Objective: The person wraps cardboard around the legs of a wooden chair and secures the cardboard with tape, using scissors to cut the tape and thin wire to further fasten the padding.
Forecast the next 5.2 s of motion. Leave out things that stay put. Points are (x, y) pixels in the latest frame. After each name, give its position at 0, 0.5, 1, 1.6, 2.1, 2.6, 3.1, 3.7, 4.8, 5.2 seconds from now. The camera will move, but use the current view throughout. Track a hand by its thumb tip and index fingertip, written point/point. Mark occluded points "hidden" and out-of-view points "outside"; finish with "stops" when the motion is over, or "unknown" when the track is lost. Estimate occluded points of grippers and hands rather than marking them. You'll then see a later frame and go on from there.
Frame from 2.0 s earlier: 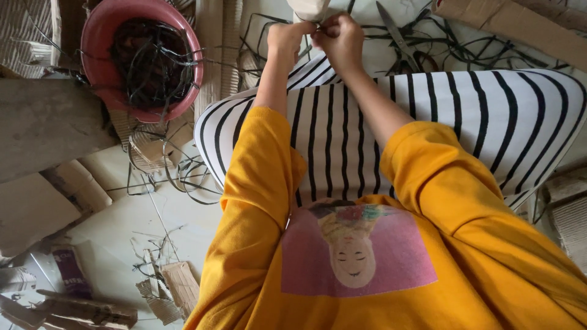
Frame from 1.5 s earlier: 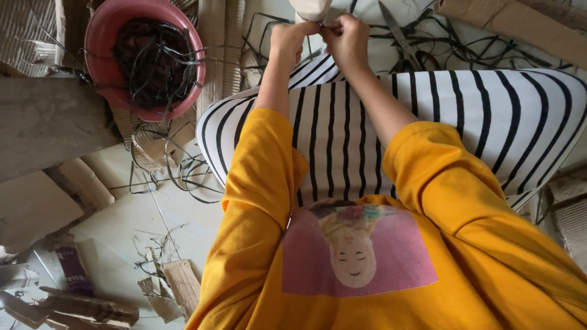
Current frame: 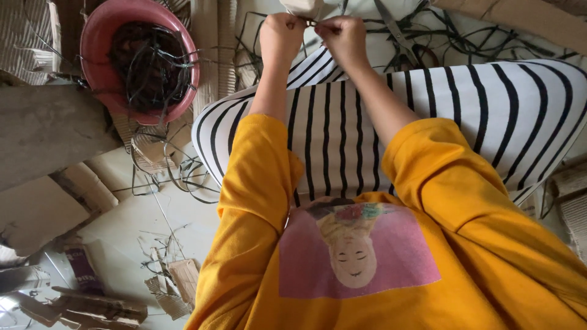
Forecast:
black-handled scissors: (402, 40) (402, 40) (402, 40) (404, 27) (391, 21) (380, 65) (365, 49) (361, 46) (396, 36) (406, 56)
thin black tying strip: (311, 23) (315, 26) (321, 42) (328, 33) (310, 31) (313, 36) (318, 39) (316, 39) (315, 28) (314, 10)
left hand: (298, 26)/(290, 39) (292, 24)/(282, 41) (309, 45)/(321, 46) (311, 49)/(322, 54) (303, 54)/(309, 57) (302, 56)/(313, 64) (302, 62)/(319, 73) (297, 73)/(315, 77) outside outside
right hand: (314, 27)/(314, 27) (335, 24)/(335, 27) (363, 58)/(363, 56) (412, 45)/(423, 34) (400, 37)/(410, 31) (385, 75)/(399, 80) (374, 62)/(375, 73) (371, 56)/(375, 71) (426, 32)/(430, 21) (349, 27)/(346, 37)

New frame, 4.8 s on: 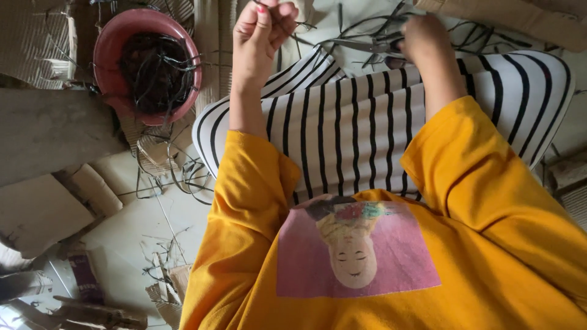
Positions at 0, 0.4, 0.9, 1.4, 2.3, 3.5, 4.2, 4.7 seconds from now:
black-handled scissors: (376, 47) (386, 68) stops
dark wooden chair with cardboard padding: (301, 9) (301, 9) (301, 9) outside outside outside outside outside
thin black tying strip: (293, 36) (294, 22) (282, 6) (290, 7) hidden outside outside outside
left hand: (265, 10)/(280, 6) (264, 7)/(278, 4) (271, 13)/outside (276, 15)/outside (439, 55)/(447, 24) (294, 11)/outside outside (256, 21)/outside
right hand: (403, 42)/(406, 33) (327, 37)/(325, 45) (275, 15)/outside (273, 5)/outside (448, 23)/(450, 13) (398, 15)/outside (387, 18)/outside (367, 21)/outside

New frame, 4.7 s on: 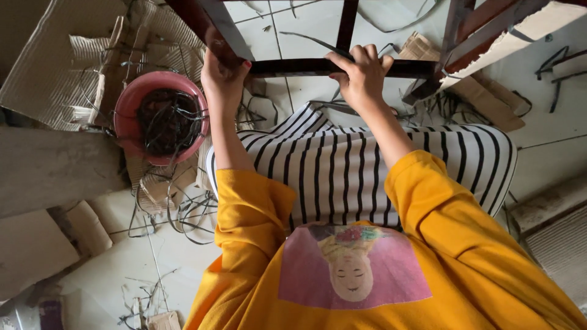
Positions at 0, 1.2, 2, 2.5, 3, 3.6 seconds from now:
dark wooden chair with cardboard padding: (347, 39) (305, 56) (264, 95) (264, 95) (264, 95) hidden
thin black tying strip: (319, 42) hidden (321, 137) (357, 110) (368, 99) (408, 99)
left hand: (246, 66)/(227, 40) (233, 44)/(230, 37) (307, 142)/(276, 118) (329, 193)/(334, 198) (362, 147)/(357, 116) (347, 171)/(340, 154)

